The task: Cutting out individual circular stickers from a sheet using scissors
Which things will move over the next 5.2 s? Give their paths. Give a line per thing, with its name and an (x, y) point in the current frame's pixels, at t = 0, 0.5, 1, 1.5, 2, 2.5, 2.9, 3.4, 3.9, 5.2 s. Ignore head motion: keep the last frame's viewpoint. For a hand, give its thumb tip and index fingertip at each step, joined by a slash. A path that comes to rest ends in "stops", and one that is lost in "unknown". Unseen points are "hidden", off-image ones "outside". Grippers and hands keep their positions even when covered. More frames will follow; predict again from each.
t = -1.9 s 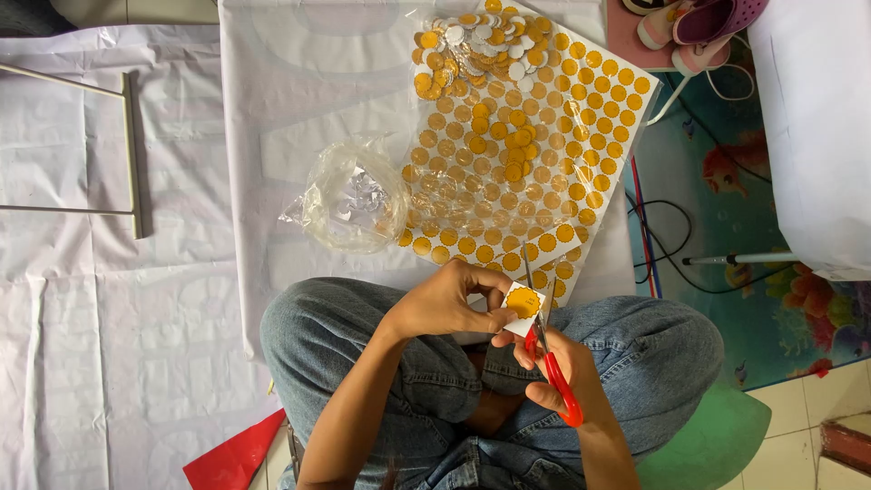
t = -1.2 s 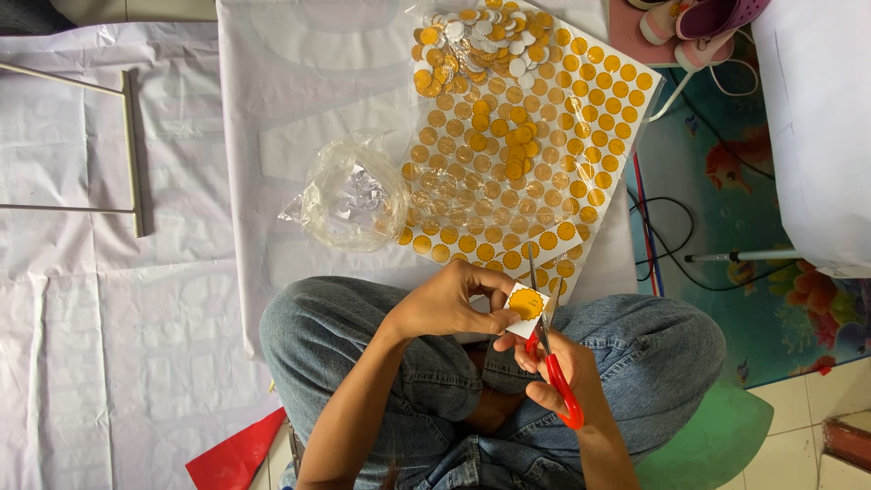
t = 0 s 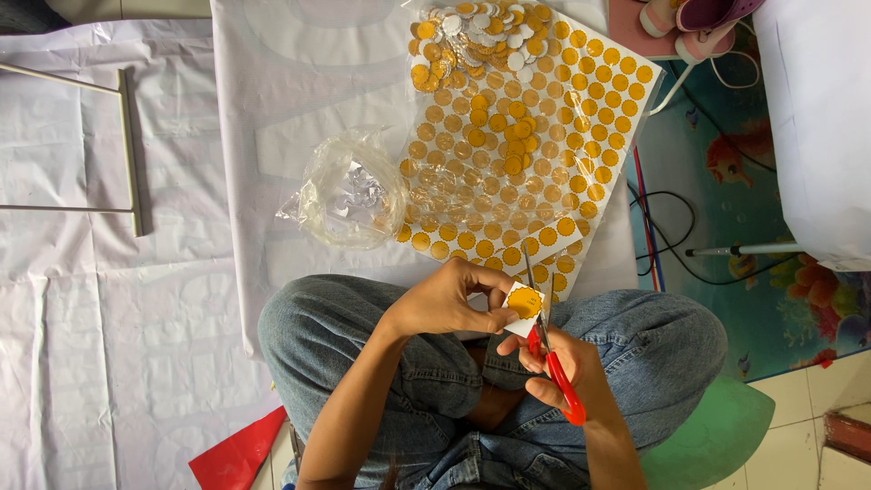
left hand: (517, 317)/(505, 319) (518, 318)/(501, 320) (519, 307)/(500, 316) (524, 305)/(503, 318) (526, 314)/(505, 329) (526, 317)/(510, 330) (529, 316)/(518, 328) (528, 315)/(523, 327) (532, 316)/(531, 327) (534, 317)/(522, 330)
right hand: (529, 383)/(509, 333) (530, 383)/(513, 335) (527, 373)/(502, 328) (535, 385)/(500, 330) (538, 395)/(501, 331) (533, 392)/(501, 335) (532, 389)/(507, 333) (525, 382)/(506, 336) (513, 373)/(512, 326) (517, 374)/(510, 339)

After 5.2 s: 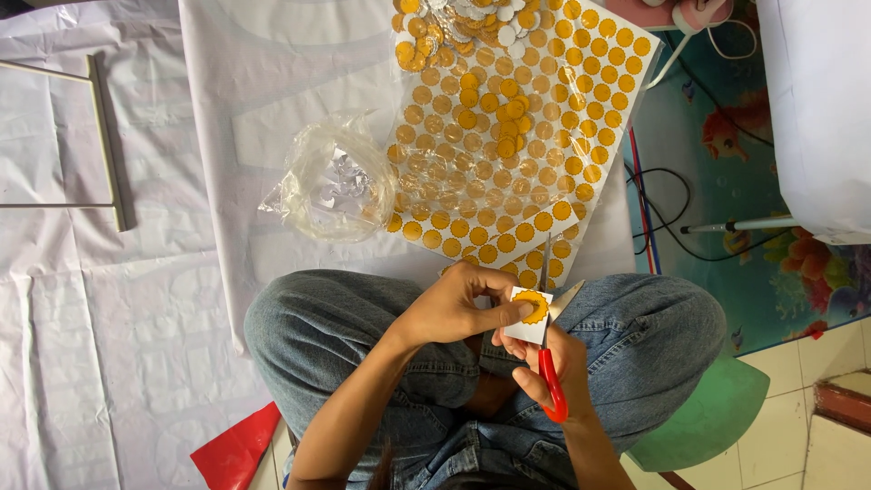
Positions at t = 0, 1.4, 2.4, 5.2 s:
small white paper square with a gold sticker: (529, 310) (525, 308) (526, 312) (515, 327)
right hand: (514, 369)/(507, 331) (512, 370)/(498, 330) (514, 369)/(503, 336) (532, 389)/(513, 370)

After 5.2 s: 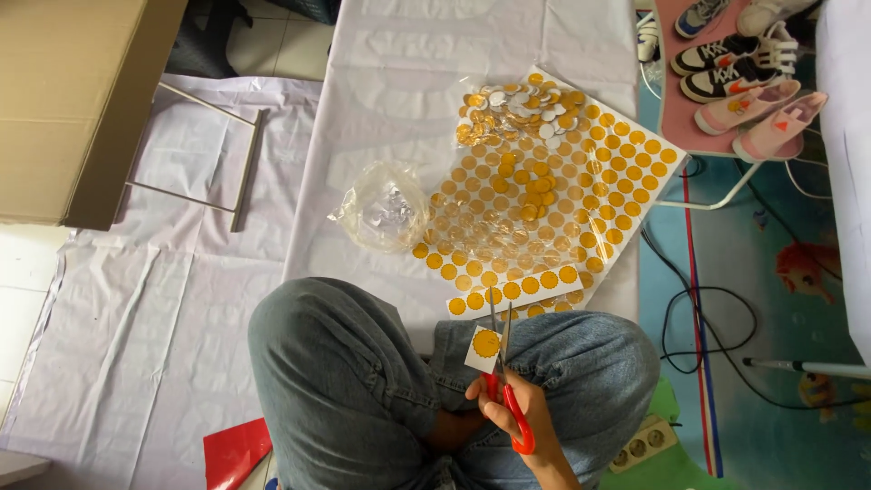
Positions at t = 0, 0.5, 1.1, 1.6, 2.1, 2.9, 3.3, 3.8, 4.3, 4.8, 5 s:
red-handled scissors: (504, 377) (487, 343) (464, 280) stops
small white paper square with a gold sticker: (485, 347) (468, 315) (441, 247) (447, 246) (441, 249) (446, 258) stops
right hand: (484, 401)/(476, 388) (467, 363)/(463, 352) (439, 296)/(443, 262) (439, 301)/(452, 268) (435, 300)/(437, 274) (435, 303)/(437, 287) (434, 299)/(437, 288) (438, 303)/(440, 291) (436, 302)/(435, 288) (437, 302)/(437, 289) (439, 304)/(441, 294)

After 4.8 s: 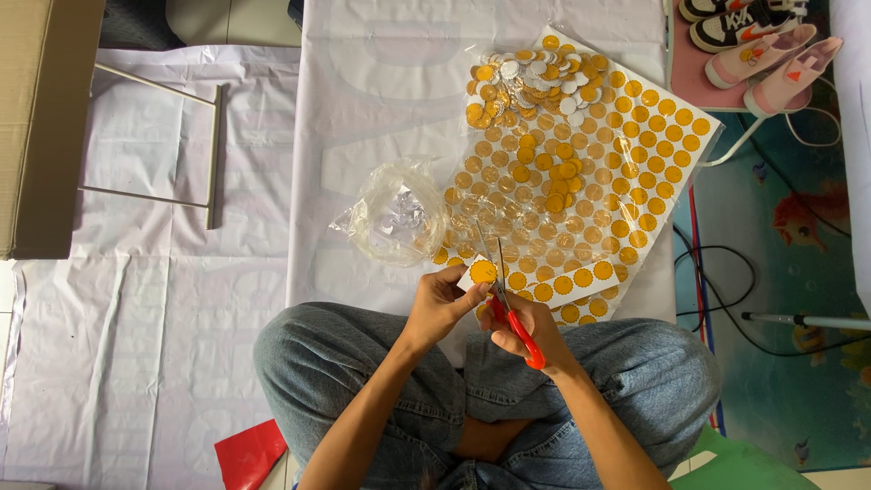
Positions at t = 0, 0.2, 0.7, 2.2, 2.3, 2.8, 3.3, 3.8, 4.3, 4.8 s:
left hand: (489, 286)/(486, 287) (487, 286)/(485, 287) (490, 289)/(487, 291) (492, 288)/(493, 290) (493, 287)/(493, 290) (491, 286)/(492, 290) (499, 293)/(492, 293) (502, 294)/(495, 298) (502, 302)/(494, 309) (501, 300)/(493, 308)
right hand: (489, 335)/(483, 316) (489, 334)/(485, 318) (491, 344)/(486, 316) (487, 334)/(490, 317) (484, 334)/(488, 317) (482, 338)/(478, 308) (485, 336)/(481, 295) (488, 344)/(480, 301) (489, 355)/(478, 308) (479, 349)/(476, 309)

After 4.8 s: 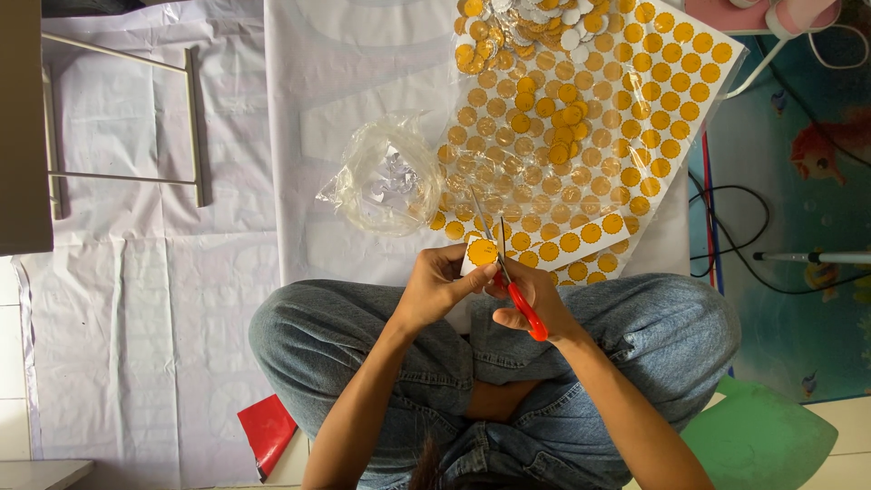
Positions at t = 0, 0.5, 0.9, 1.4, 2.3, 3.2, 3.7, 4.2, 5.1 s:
small white paper square with a gold sticker: (480, 255) (483, 254) (485, 253) (487, 253) (486, 247) (456, 229) (472, 232) (469, 236) (479, 246)
left hand: (502, 270)/(494, 278) (505, 268)/(498, 275) (503, 268)/(499, 272) (505, 269)/(502, 270) (496, 265)/(494, 265) (460, 234)/(471, 236) (469, 234)/(477, 240) (469, 239)/(463, 240) (471, 248)/(463, 252)
right hand: (481, 323)/(476, 279) (483, 317)/(478, 279) (481, 315)/(479, 277) (487, 306)/(484, 278) (492, 303)/(484, 288) (490, 298)/(485, 247) (484, 302)/(478, 267) (493, 299)/(487, 253) (486, 310)/(484, 293)

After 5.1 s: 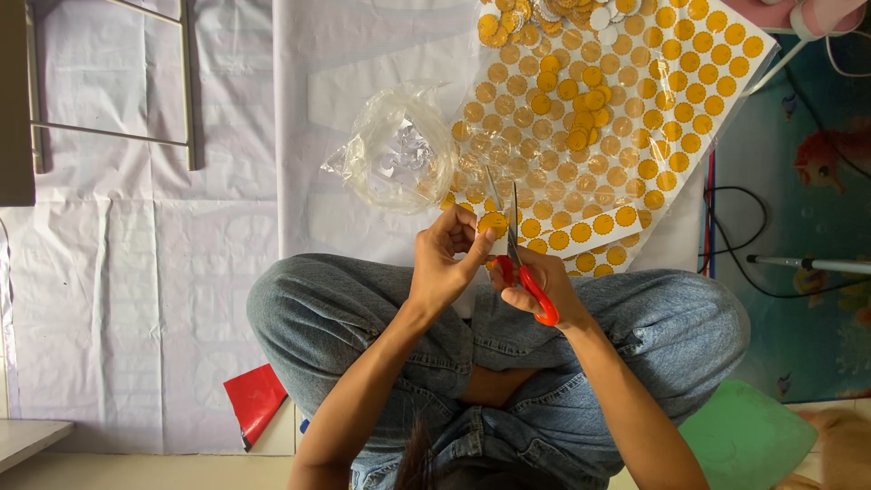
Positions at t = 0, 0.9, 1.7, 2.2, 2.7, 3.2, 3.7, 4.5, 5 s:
small white paper square with a gold sticker: (494, 229) (494, 233) (497, 230) (501, 230) (500, 231) (502, 230) (502, 230) (492, 217) (474, 213)
left hand: (487, 231)/(477, 234) (495, 235)/(484, 237) (497, 233)/(486, 235) (499, 233)/(489, 237) (499, 232)/(489, 239) (501, 232)/(489, 240) (503, 230)/(491, 239) (491, 223)/(486, 224) (471, 213)/(470, 213)
right hand: (496, 296)/(494, 278) (498, 295)/(499, 275) (494, 292)/(496, 273) (495, 286)/(495, 269) (493, 285)/(493, 267) (493, 283)/(493, 267) (495, 281)/(493, 267) (493, 281)/(494, 270) (490, 297)/(479, 252)

